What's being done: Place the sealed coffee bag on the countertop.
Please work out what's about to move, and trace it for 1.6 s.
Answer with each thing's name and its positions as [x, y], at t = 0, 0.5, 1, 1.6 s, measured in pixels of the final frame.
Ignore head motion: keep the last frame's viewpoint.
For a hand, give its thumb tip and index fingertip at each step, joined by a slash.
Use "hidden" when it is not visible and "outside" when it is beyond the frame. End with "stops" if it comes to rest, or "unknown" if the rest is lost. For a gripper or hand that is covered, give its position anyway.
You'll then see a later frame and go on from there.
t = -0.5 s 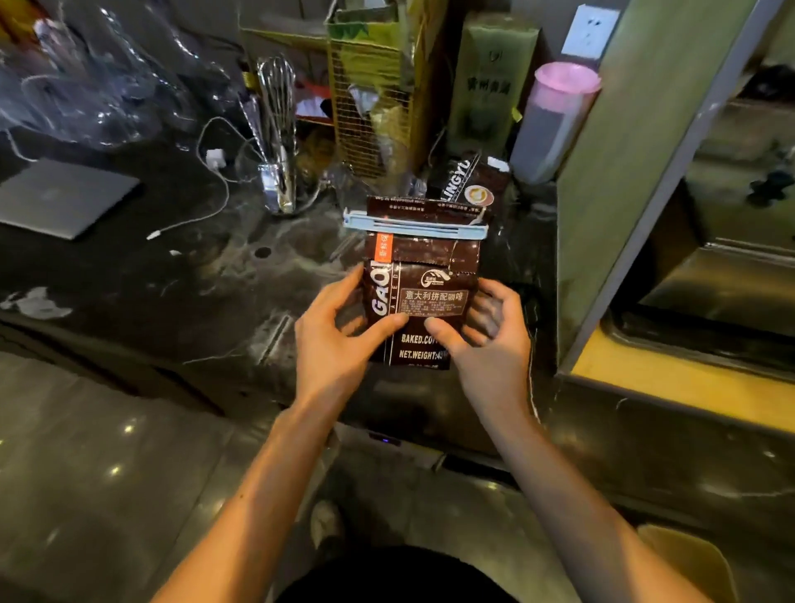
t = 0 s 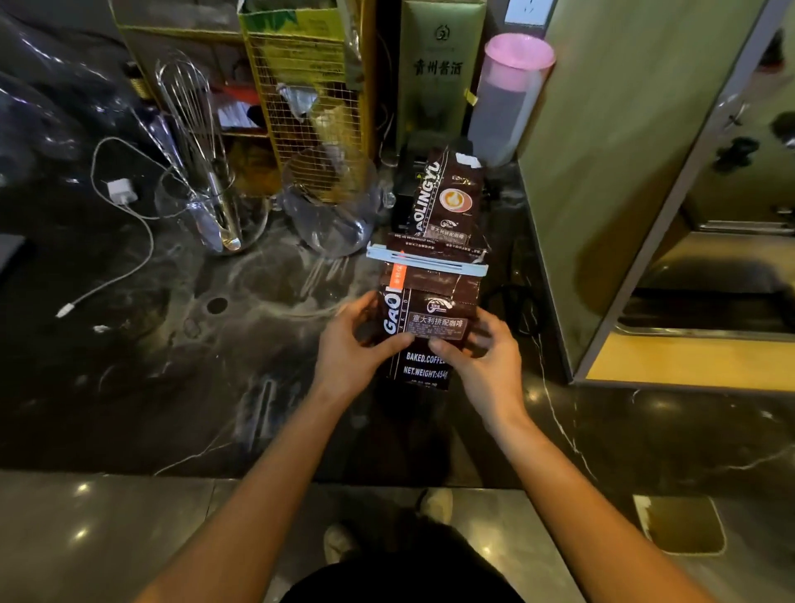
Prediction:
brown coffee bag with blue sealing clip: [426, 313] [454, 271] [443, 265] [435, 256]
left hand: [413, 336]/[382, 291] [439, 287]/[417, 265] [429, 278]/[409, 261] [431, 269]/[400, 246]
right hand: [432, 341]/[462, 306] [454, 296]/[477, 273] [452, 286]/[472, 272] [449, 270]/[468, 255]

